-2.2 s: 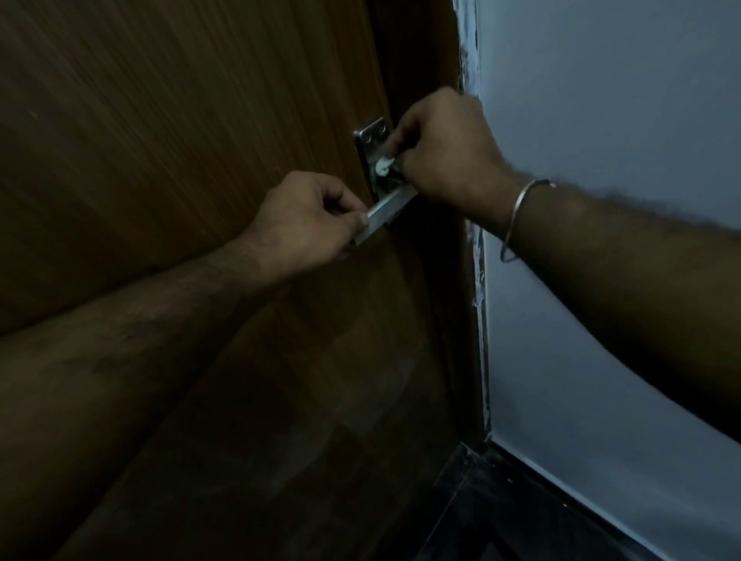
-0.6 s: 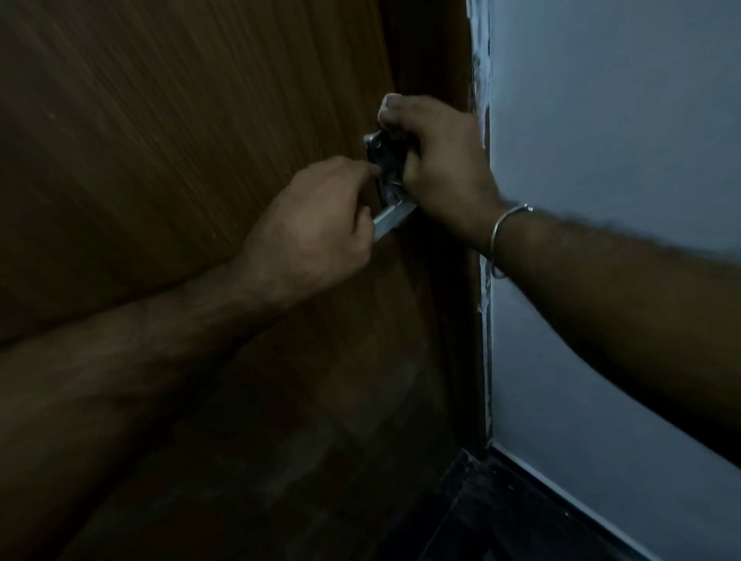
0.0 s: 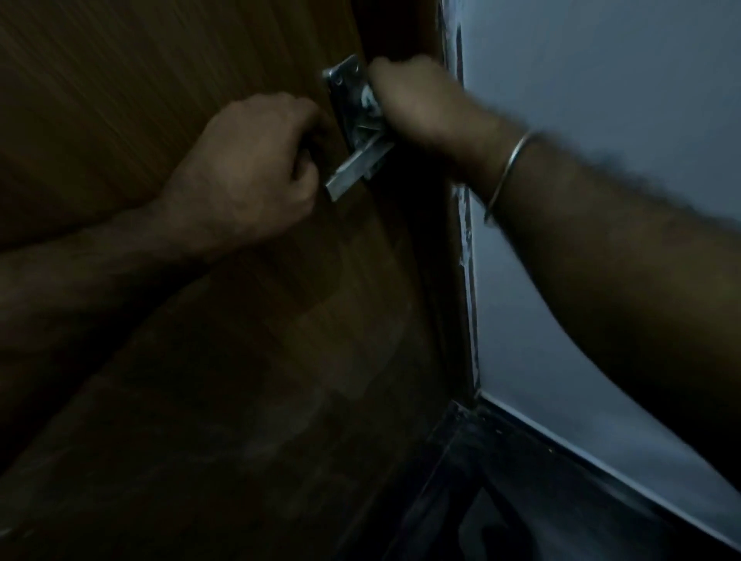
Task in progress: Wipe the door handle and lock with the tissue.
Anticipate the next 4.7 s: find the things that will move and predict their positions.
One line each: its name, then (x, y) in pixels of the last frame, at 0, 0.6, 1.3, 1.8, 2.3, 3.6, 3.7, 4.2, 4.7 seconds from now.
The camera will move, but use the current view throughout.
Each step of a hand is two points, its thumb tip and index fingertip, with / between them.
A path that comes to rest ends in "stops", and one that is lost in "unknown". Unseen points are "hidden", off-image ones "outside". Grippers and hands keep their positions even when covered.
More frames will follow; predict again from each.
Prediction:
crumpled white tissue: (369, 99) (397, 235) (404, 119) (319, 264) (323, 194) (286, 165) (273, 147) (233, 120) (253, 118)
left hand: (310, 150)/(325, 107) (339, 173)/(344, 151) (289, 175)/(306, 148) (265, 235)/(281, 207) (323, 202)/(324, 184) (222, 151)/(254, 139) (209, 137)/(237, 123) (196, 117)/(196, 93) (215, 162)/(211, 87)
right hand: (364, 72)/(358, 114) (388, 250)/(397, 226) (414, 126)/(415, 84) (338, 263)/(306, 251) (356, 190)/(380, 91) (325, 128)/(317, 93) (310, 114)/(308, 100) (233, 39)/(225, 49) (252, 28)/(232, 53)

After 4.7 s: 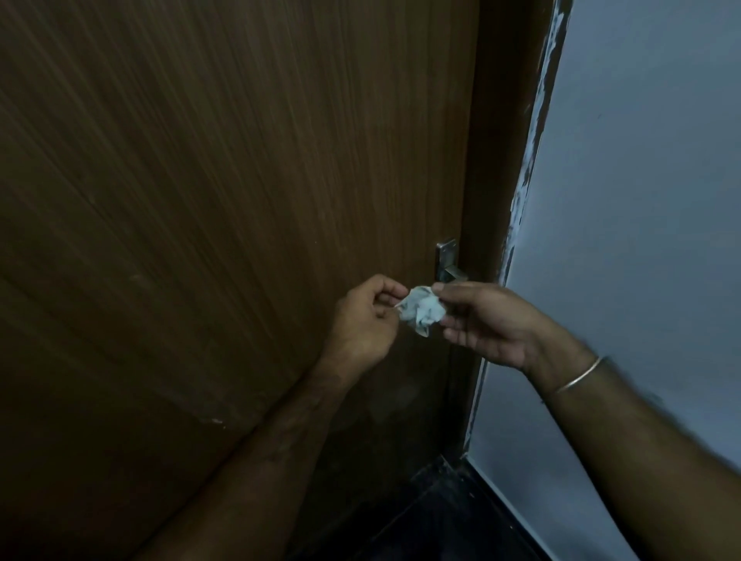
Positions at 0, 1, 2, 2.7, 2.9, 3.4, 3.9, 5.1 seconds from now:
crumpled white tissue: (421, 309) (432, 312) (438, 316) (494, 258) (466, 274) (451, 280) (385, 337) (462, 273)
left hand: (396, 308)/(410, 292) (420, 300)/(427, 299) (428, 314)/(428, 306) (403, 303)/(404, 292) (394, 317)/(396, 307) (378, 344)/(382, 334) (385, 366)/(390, 357) (411, 294)/(416, 292)
right hand: (434, 290)/(425, 294) (439, 318)/(434, 304) (449, 322)/(447, 314) (499, 265)/(499, 251) (466, 285)/(462, 271) (457, 278)/(455, 270) (393, 338)/(389, 329) (467, 273)/(466, 264)

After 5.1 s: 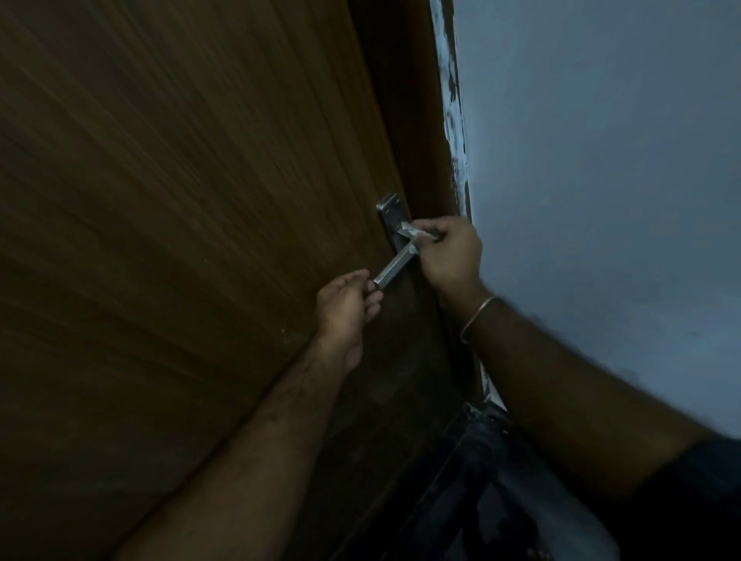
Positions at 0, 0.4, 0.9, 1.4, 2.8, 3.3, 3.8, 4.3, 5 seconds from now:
crumpled white tissue: (413, 232) (393, 295) (392, 225) (377, 201) (393, 255) (359, 249) (399, 252) (390, 250) (425, 237)
left hand: (360, 277)/(367, 271) (346, 266)/(364, 268) (347, 276)/(365, 276) (342, 289)/(361, 288) (346, 290)/(362, 289) (340, 294)/(357, 293) (369, 270)/(376, 263) (362, 288)/(372, 284) (365, 283)/(373, 276)
right hand: (419, 231)/(415, 221) (395, 287)/(391, 276) (405, 227)/(399, 215) (385, 221)/(372, 213) (395, 246)/(389, 234) (372, 247)/(362, 239) (406, 251)/(410, 239) (395, 243)/(421, 247) (427, 242)/(426, 234)

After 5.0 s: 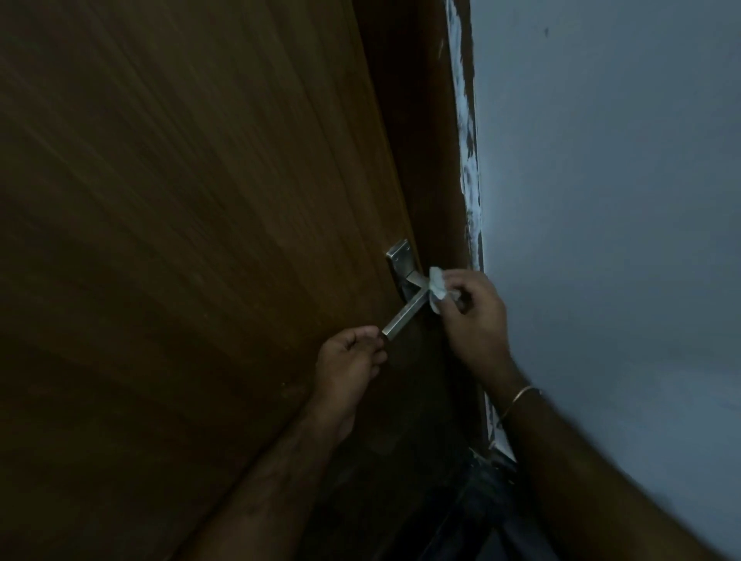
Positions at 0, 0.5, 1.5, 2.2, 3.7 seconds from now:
crumpled white tissue: (437, 288) (375, 409) (452, 301) (381, 322) (405, 303)
left hand: (372, 335)/(381, 327) (348, 329)/(370, 335) (352, 340)/(367, 343) (347, 334)/(369, 339) (354, 348)/(367, 341)
right hand: (439, 293)/(438, 285) (376, 400)/(366, 391) (451, 303)/(452, 292) (384, 331)/(376, 321) (418, 310)/(432, 302)

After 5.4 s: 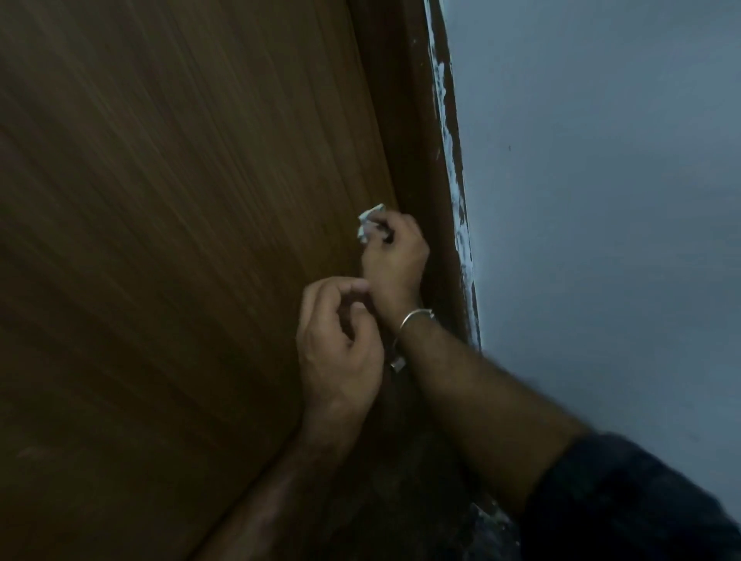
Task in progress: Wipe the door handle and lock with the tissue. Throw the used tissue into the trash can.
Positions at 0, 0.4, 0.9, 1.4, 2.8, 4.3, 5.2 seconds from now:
crumpled white tissue: (370, 222) (400, 290) (419, 315) (423, 314) (410, 355) (376, 386) (626, 552)
left hand: (362, 303)/(374, 285) (391, 369)/(384, 341) (381, 373)/(377, 348) (384, 382)/(384, 362) (391, 384)/(402, 363) (373, 387)/(362, 366) (617, 557)/outside
right hand: (369, 235)/(363, 220) (407, 297)/(397, 284) (427, 319)/(419, 308) (427, 316)/(426, 311) (414, 358)/(407, 346) (395, 391)/(394, 377) outside/(639, 539)

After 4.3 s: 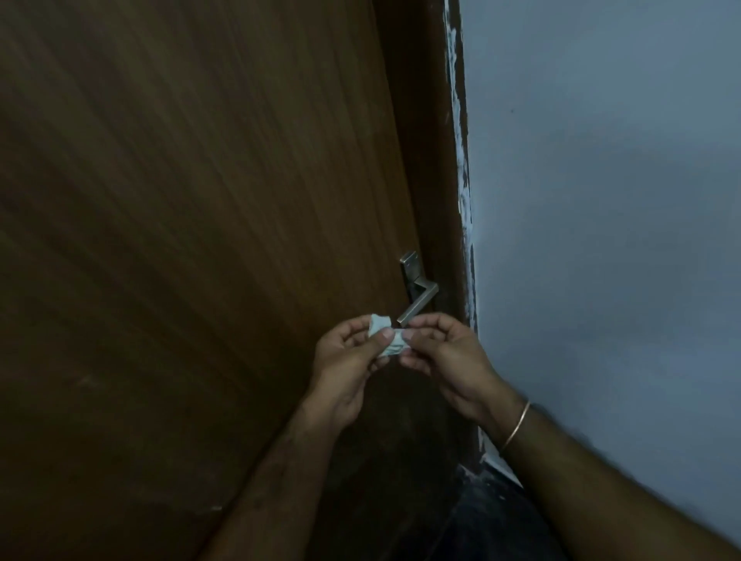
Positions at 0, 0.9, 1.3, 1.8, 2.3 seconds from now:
crumpled white tissue: (388, 337) (615, 419) outside hidden hidden
left hand: (390, 332)/(377, 316) (609, 423)/(623, 414) unknown
right hand: (408, 336)/(406, 325) (613, 437)/(628, 399) unknown

